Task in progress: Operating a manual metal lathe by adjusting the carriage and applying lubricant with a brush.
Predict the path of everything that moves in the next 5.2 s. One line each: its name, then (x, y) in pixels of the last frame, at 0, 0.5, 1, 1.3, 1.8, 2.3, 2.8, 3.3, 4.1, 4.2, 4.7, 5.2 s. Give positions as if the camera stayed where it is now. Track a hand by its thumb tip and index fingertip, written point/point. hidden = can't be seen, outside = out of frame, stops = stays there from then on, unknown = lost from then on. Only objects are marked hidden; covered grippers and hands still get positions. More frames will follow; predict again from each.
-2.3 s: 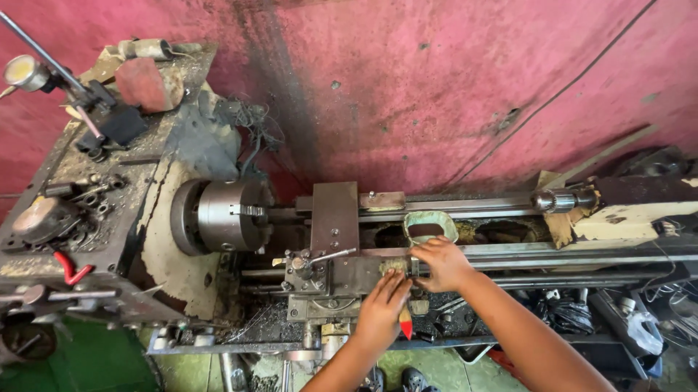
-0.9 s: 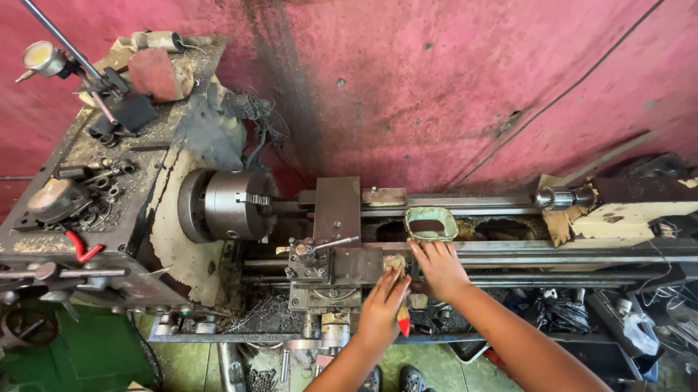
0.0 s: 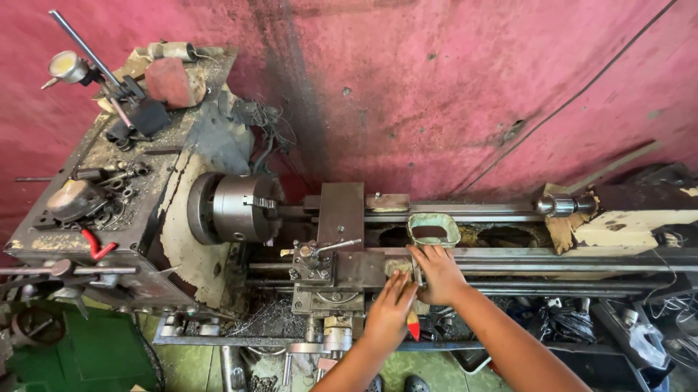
paintbrush with red-tipped handle: (408, 301) (409, 302) (407, 300) (408, 300) (407, 300) (406, 302) (406, 300) (406, 300) (406, 315) (407, 317) (405, 313) (402, 300)
left hand: (400, 311)/(416, 283) (406, 308)/(417, 282) (395, 313)/(415, 283) (394, 307)/(414, 284) (394, 307)/(416, 283) (394, 310)/(415, 285) (395, 311)/(413, 283) (394, 314)/(414, 284) (394, 325)/(416, 300) (398, 323)/(418, 306) (395, 327)/(418, 297) (389, 311)/(412, 289)
right hand: (417, 292)/(409, 247) (414, 290)/(409, 252) (411, 283)/(409, 255) (414, 276)/(411, 259) (414, 261)/(407, 263) (416, 258)/(413, 264) (414, 276)/(413, 261) (417, 274)/(415, 254) (413, 293)/(408, 248) stops

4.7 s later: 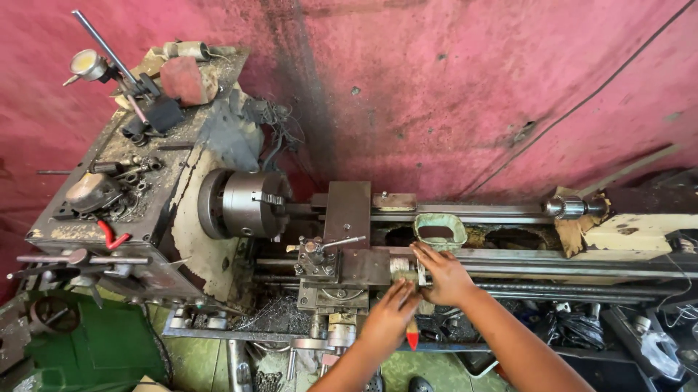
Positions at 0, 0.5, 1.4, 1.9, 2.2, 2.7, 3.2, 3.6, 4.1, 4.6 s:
left hand: (399, 324)/(422, 295) (392, 308)/(416, 287) (395, 315)/(416, 292) (400, 328)/(418, 301) (401, 313)/(416, 286) (399, 313)/(415, 285) (401, 312)/(415, 289) (406, 314)/(421, 291) (403, 320)/(420, 299) (406, 323)/(420, 294)
right hand: (422, 292)/(413, 244) (419, 294)/(412, 244) (417, 296)/(411, 244) (421, 293)/(411, 244) (418, 294)/(411, 244) (427, 301)/(417, 300) (419, 291)/(414, 251) stops

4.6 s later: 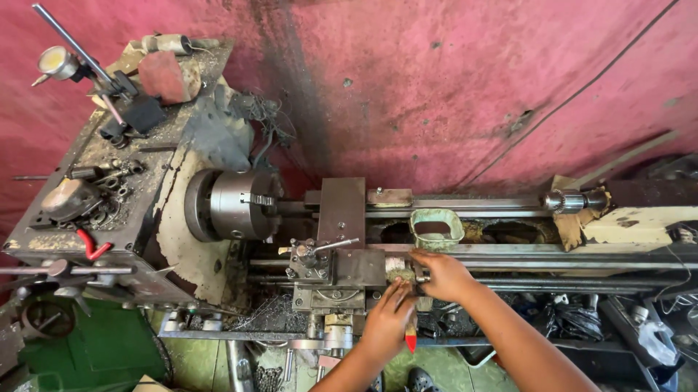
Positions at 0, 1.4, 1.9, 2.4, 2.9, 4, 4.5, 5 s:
paintbrush with red-tipped handle: (408, 313) (406, 308) (405, 305) (404, 299) (403, 292) (400, 286) (400, 281) (407, 308)
left hand: (403, 327)/(417, 298) (409, 315)/(414, 296) (411, 308)/(415, 294) (404, 308)/(411, 284) (402, 311)/(411, 278) (402, 304)/(408, 278) (402, 290)/(407, 273) (403, 322)/(416, 297)
right hand: (427, 286)/(409, 250) (425, 281)/(409, 266) (420, 282)/(409, 266) (416, 282)/(411, 270) (419, 281)/(416, 257) (410, 267)/(416, 262) (415, 265)/(415, 260) (409, 265)/(413, 258)

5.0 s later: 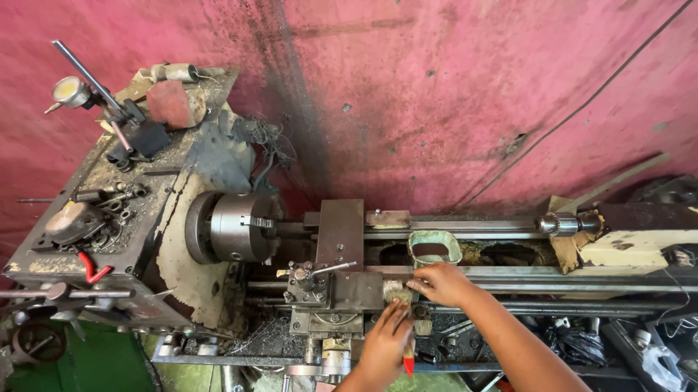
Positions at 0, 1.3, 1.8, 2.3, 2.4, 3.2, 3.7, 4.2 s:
paintbrush with red-tipped handle: (406, 331) (407, 332) (399, 317) (402, 314) (401, 310) (407, 336) (405, 324) (406, 343)
left hand: (402, 345)/(414, 320) (409, 352)/(414, 316) (401, 330)/(407, 303) (410, 334)/(409, 301) (406, 319)/(407, 297) (412, 345)/(416, 322) (407, 337)/(413, 312) (408, 349)/(415, 328)
right hand: (408, 286)/(411, 279) (409, 308)/(417, 269) (412, 315)/(413, 265) (412, 311)/(410, 265) (413, 311)/(409, 265) (418, 311)/(411, 269) (413, 308)/(409, 273) (414, 303)/(412, 276)

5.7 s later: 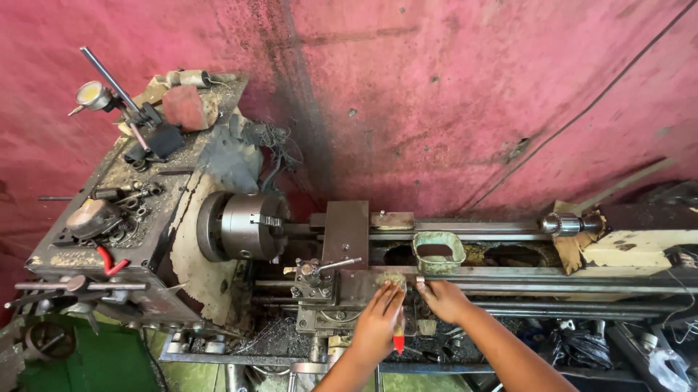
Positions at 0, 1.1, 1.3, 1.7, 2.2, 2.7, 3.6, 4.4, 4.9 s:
left hand: (399, 333)/(404, 293) (397, 326)/(403, 292) (397, 331)/(403, 292) (397, 337)/(410, 306) (395, 340)/(408, 301) (393, 340)/(406, 300) (399, 330)/(408, 295) (401, 327)/(412, 296) (401, 335)/(412, 300)
right hand: (415, 284)/(419, 296) (419, 287)/(425, 299) (419, 288)/(429, 301) (416, 280)/(429, 305) (420, 302)/(415, 266) (416, 315)/(419, 262) (417, 312)/(416, 264) (425, 298)/(422, 296) (429, 298)/(422, 296)

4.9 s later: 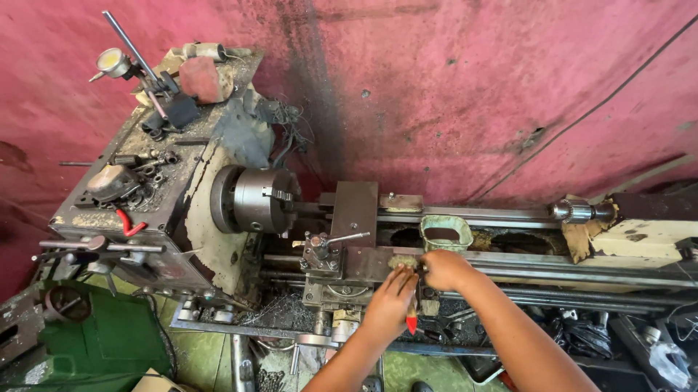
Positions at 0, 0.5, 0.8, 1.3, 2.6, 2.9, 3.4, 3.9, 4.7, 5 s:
paintbrush with red-tipped handle: (409, 296) (410, 308) (408, 304) (411, 313) (417, 299) (412, 288) (412, 318) (413, 303) (406, 288) (406, 286)
left hand: (403, 310)/(416, 276) (410, 314)/(418, 291) (411, 307)/(418, 286) (406, 329)/(421, 296) (421, 305)/(422, 280) (413, 302)/(416, 265) (401, 331)/(423, 305) (409, 320)/(421, 291) (408, 288)/(419, 273) (412, 271)/(415, 270)
right hand: (433, 276)/(426, 274) (435, 272)/(419, 260) (435, 269)/(417, 264) (434, 268)/(419, 264) (432, 272)/(419, 264) (438, 267)/(419, 262) (433, 270)/(419, 257) (433, 269)/(420, 257) (439, 267)/(418, 246) (416, 278)/(416, 249)

